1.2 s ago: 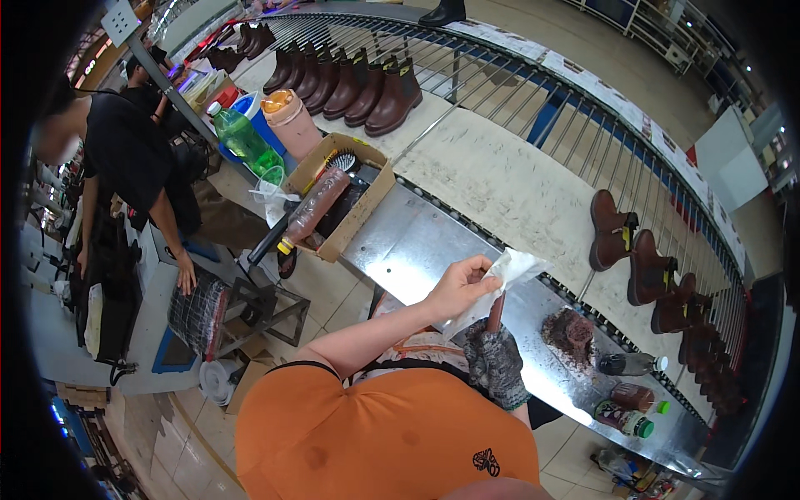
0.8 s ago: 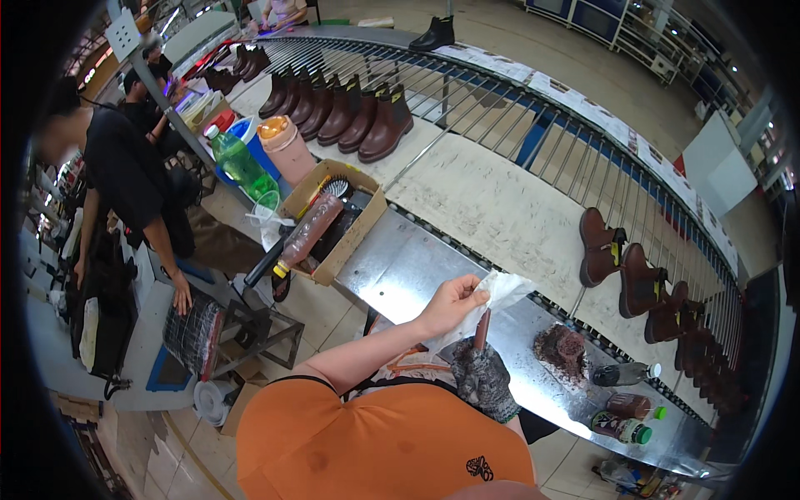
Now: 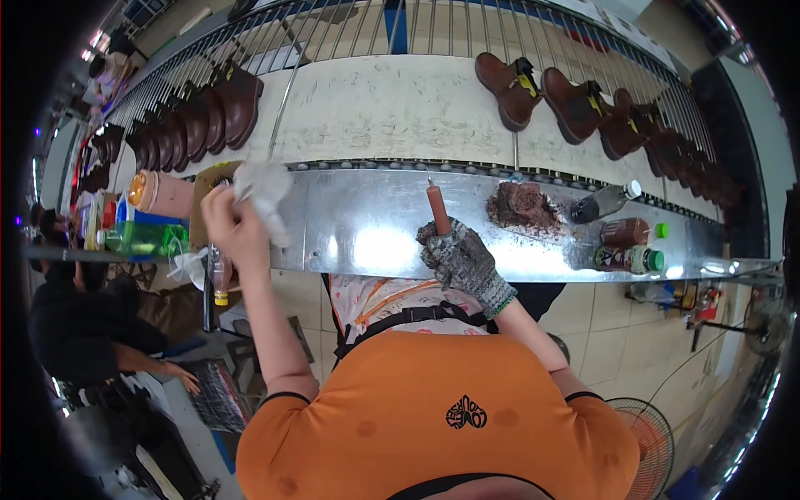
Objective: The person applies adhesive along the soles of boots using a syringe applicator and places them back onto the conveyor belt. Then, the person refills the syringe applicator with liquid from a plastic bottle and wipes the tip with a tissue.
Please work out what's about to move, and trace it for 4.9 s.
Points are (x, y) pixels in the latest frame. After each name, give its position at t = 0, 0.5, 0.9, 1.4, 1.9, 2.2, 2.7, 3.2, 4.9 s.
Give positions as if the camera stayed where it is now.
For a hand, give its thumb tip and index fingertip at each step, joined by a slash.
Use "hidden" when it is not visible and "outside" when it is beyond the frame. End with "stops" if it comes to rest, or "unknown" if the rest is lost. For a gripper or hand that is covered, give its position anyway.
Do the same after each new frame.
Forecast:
white tissue: (264, 194) (250, 283) (244, 284) (235, 286) stops
syringe applicator with brown liquid: (440, 212) (437, 217) (444, 215) (414, 197) (418, 207) (431, 205) (428, 202) (443, 200) (471, 211)
left hand: (244, 199)/(240, 190) (235, 251)/(234, 246) (259, 255)/(242, 256) (426, 214)/(404, 181) (393, 185)/(388, 186) (394, 209)/(378, 185) (392, 208)/(377, 184) (394, 206)/(377, 182) (420, 210)/(418, 189)
right hand: (432, 239)/(423, 236) (437, 236)/(448, 216) (439, 239)/(452, 210) (417, 237)/(418, 214) (417, 236)/(417, 221) (424, 224)/(423, 219) (419, 222)/(420, 214) (432, 221)/(450, 194) (397, 231)/(396, 216)

